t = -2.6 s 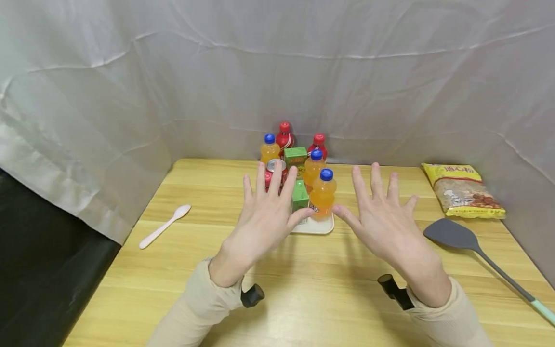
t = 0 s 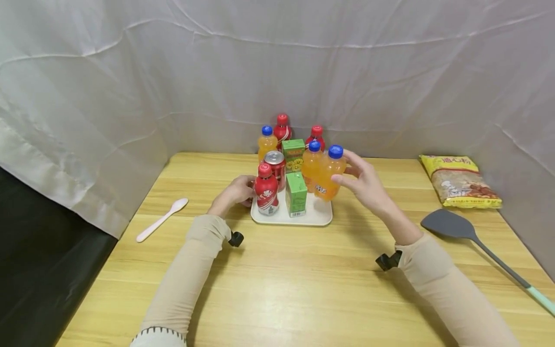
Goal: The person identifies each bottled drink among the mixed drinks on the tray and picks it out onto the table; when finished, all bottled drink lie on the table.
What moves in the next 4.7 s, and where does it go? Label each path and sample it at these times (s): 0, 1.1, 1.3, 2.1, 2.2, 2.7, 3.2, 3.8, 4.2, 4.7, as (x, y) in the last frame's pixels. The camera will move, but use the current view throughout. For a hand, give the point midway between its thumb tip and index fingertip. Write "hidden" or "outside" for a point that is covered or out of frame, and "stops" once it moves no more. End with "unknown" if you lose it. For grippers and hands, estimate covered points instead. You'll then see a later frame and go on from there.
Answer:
orange soda bottle with blue cap: (330, 174) (352, 144) stops
right hand: (334, 162) (354, 132) (355, 131) (358, 132) (357, 133) (360, 133) (345, 131) (319, 156) stops

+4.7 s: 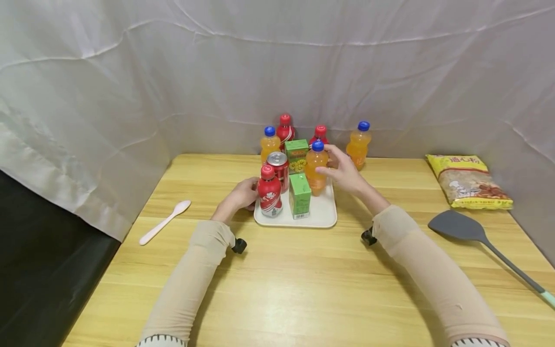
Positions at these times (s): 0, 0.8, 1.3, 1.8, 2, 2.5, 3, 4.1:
orange soda bottle with blue cap: (317, 169) (337, 150) (367, 151) (390, 154) (390, 153) (388, 149) stops
red bottle with red cap: (320, 139) (320, 139) (320, 139) (320, 139) (320, 139) (320, 139) (320, 139) (314, 149)
right hand: (319, 156) (344, 134) (376, 135) (395, 140) (395, 140) (394, 136) (398, 130) (321, 144)

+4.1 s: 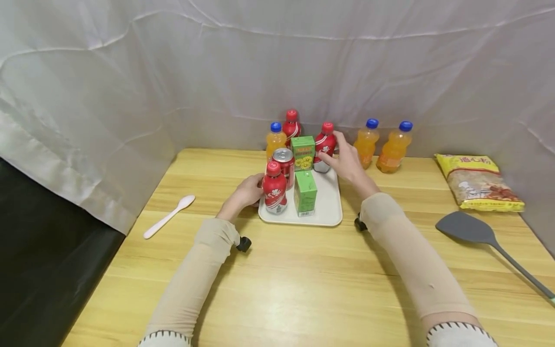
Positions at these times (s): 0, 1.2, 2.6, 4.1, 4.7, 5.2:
red bottle with red cap: (324, 148) (339, 135) (424, 148) stops
right hand: (327, 142) (347, 125) (427, 139) (386, 121) (295, 163) (277, 182)

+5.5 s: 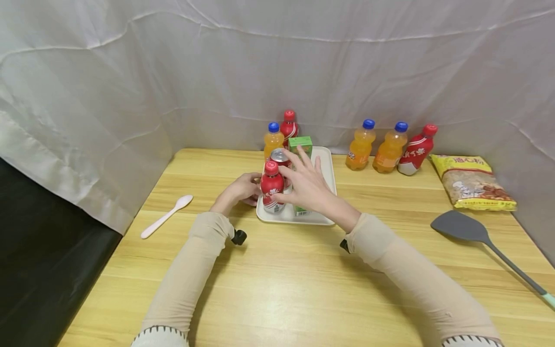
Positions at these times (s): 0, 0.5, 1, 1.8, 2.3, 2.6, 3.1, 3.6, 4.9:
red bottle with red cap: (272, 187) (268, 186) (277, 172) (332, 133) (355, 139) (361, 150) (359, 163) stops
right hand: (275, 184) (271, 182) (277, 167) (335, 127) (359, 128) (365, 140) (364, 154) (365, 155) (282, 135)

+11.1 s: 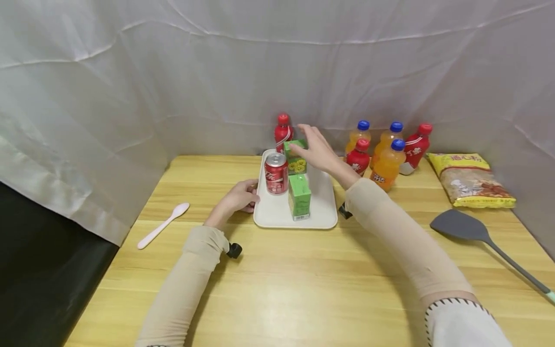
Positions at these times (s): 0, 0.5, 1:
right hand: (296, 135) (289, 134) (285, 136)

